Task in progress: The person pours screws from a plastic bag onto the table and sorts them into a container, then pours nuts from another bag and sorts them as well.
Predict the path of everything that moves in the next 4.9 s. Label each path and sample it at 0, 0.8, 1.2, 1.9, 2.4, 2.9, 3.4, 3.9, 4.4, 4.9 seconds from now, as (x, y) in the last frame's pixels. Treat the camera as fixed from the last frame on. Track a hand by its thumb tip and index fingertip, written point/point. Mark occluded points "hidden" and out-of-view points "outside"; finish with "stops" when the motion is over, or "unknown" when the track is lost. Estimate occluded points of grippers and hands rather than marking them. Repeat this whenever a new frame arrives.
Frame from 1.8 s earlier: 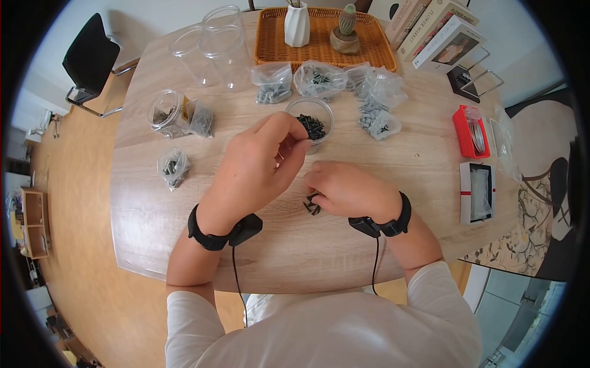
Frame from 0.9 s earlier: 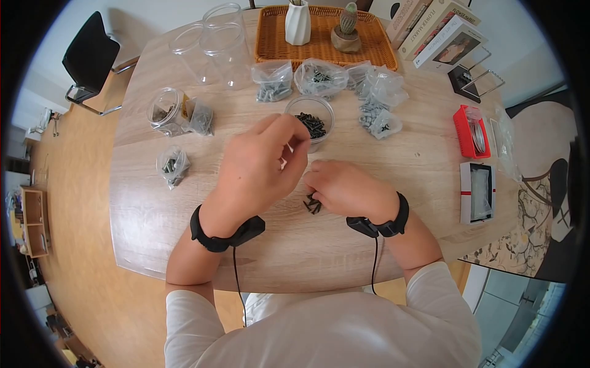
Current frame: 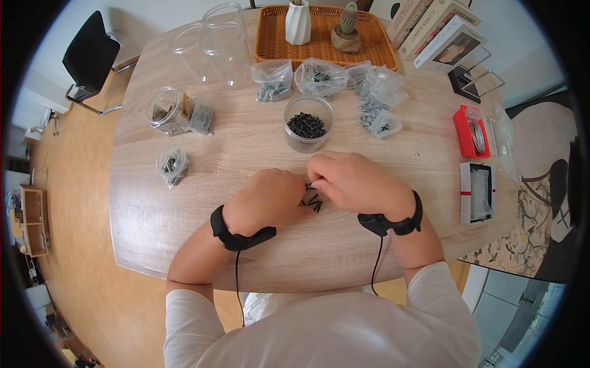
left hand: (307, 214)/(290, 202) (303, 210)/(290, 202) (289, 199)/(288, 192) (299, 175)/(298, 168) (307, 194)/(301, 187) (308, 196)/(302, 188) (306, 191)/(302, 185) (303, 191)/(301, 184) (304, 154)/(303, 148) (311, 169)/(320, 161)
right hand: (318, 184)/(320, 178) (333, 152)/(330, 139) (323, 193)/(322, 186) (319, 199)/(319, 190) (335, 208)/(331, 205) (338, 210)/(334, 210) (341, 134)/(354, 95) (331, 171)/(329, 166) (325, 192)/(327, 189) (328, 192)/(327, 190)

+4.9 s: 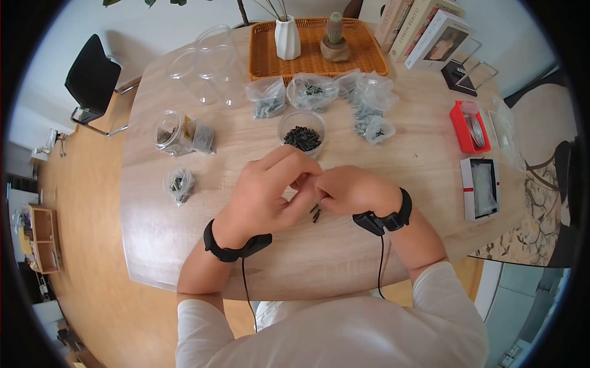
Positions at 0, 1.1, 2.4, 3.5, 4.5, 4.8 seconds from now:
black screw: hidden hidden (317, 205) (287, 136) hidden hidden
black screw: hidden (315, 217) (315, 217) (315, 217) (332, 140) hidden
left hand: (303, 181)/(310, 173) (280, 133)/(271, 118) (309, 205)/(310, 199) (286, 141)/(285, 133) (313, 217)/(303, 214) (312, 214)/(303, 212)
right hand: (328, 200)/(327, 199) (322, 212)/(318, 203) (335, 138)/(337, 98) (330, 216)/(324, 211) (333, 147)/(337, 137) (324, 143)/(322, 132)

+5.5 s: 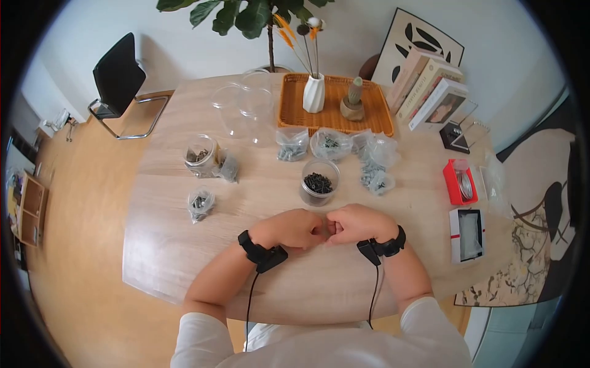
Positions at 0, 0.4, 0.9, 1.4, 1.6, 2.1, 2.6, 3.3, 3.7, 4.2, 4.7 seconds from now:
clear plastic jar of black screws: (319, 182) (319, 182) (321, 185) (199, 226) (191, 225) (188, 219) (200, 222) (191, 219) stops
small plastic bag of dark hardware: (200, 204) (200, 204) (197, 202) (194, 199) (193, 198) (195, 188) stops
left hand: (326, 240)/(312, 240) (325, 241)/(310, 241) (227, 199)/(213, 176) (199, 193)/(190, 182) (188, 192)/(186, 194) (191, 198)/(184, 190) (204, 196)/(195, 177) (322, 196)/(316, 198) (321, 190)/(316, 194) stops
right hand: (329, 243)/(337, 233) (327, 227)/(335, 218) (313, 206)/(335, 171) (204, 249)/(211, 207) (194, 250)/(199, 208) (190, 243)/(196, 197) (207, 239)/(209, 204) (321, 221)/(320, 217) (330, 191)/(348, 166) (318, 179)/(327, 153) (391, 178)/(394, 173)

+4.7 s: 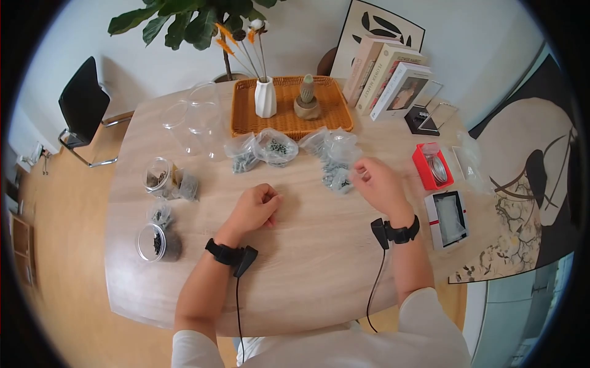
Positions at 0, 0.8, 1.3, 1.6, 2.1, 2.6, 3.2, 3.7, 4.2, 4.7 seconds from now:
clear plastic bag for nuts: (339, 178) (339, 192) (332, 197) (329, 203) (316, 205) (314, 215) (312, 212) (320, 206) (336, 196) (337, 205)
pile of silver nuts: hidden hidden hidden hidden hidden hidden (310, 233) (316, 231) (320, 225) (320, 225)
left hand: (283, 196)/(279, 201) (334, 196)/(327, 194) (322, 185)/(315, 182) (323, 189)/(317, 185) (315, 177)/(316, 181) (319, 192)/(318, 198) (307, 248)/(293, 195) (323, 245)/(304, 191) (329, 245)/(312, 190) (329, 246)/(313, 190)
right hand: (353, 175)/(356, 169) (350, 187)/(353, 185) (344, 196)/(345, 191) (340, 197)/(338, 187) (327, 200)/(326, 187) (324, 219)/(331, 210) (321, 214)/(327, 211) (330, 208)/(336, 202) (349, 185)/(352, 188) (344, 207)/(350, 202)

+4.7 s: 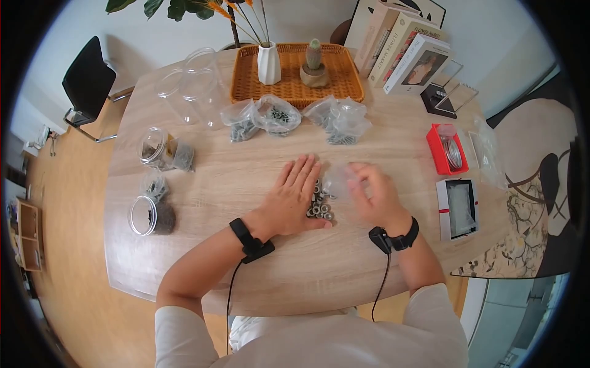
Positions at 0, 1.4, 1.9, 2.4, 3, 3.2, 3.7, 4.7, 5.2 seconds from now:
clear plastic bag for nuts: (339, 181) (384, 183) (457, 197) (457, 203) (457, 213) stops
pile of silver nuts: (320, 202) (329, 206) (305, 209) stops
clear plastic bag for silver screws: (346, 125) (346, 125) (346, 125) (346, 125) (342, 126) (335, 144) (290, 166) (267, 185) (272, 181)
left hand: (329, 225)/(315, 163) (339, 229)/(344, 183) (293, 222)/(313, 177) (289, 210)/(295, 177) (301, 186)/(297, 165) (316, 178)/(306, 150) (279, 139)/(278, 149) (254, 187)/(245, 169) (253, 214)/(247, 200)
right hand: (347, 184)/(354, 179) (377, 203)/(385, 177) (461, 208)/(465, 193) (435, 192)/(437, 167) (353, 138)/(359, 132) (344, 139)/(349, 139) (299, 173)/(298, 165) (284, 171)/(283, 168) (291, 171)/(290, 165)

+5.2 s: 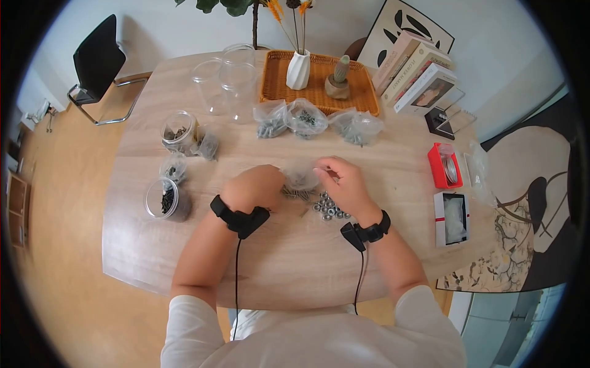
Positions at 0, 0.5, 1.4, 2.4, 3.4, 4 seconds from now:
pile of silver nuts: (330, 206) (330, 206) (330, 206) (330, 206) (338, 194) (341, 200)
clear plastic bag for silver screws: (301, 177) (307, 174) (357, 207) (452, 215) stops
pile of silver screws: (296, 194) (296, 194) hidden (309, 198) (302, 191) (302, 191)
left hand: (274, 207)/(269, 194) (285, 200)/(277, 185) (318, 222)/(315, 169) (305, 211)/(313, 173) (283, 202)/(279, 185) (294, 180)/(286, 167)
right hand: (318, 170)/(317, 165) (325, 168)/(324, 165) (372, 204)/(370, 205) (458, 213)/(459, 211) (332, 231)/(325, 208) (374, 138)/(378, 121)

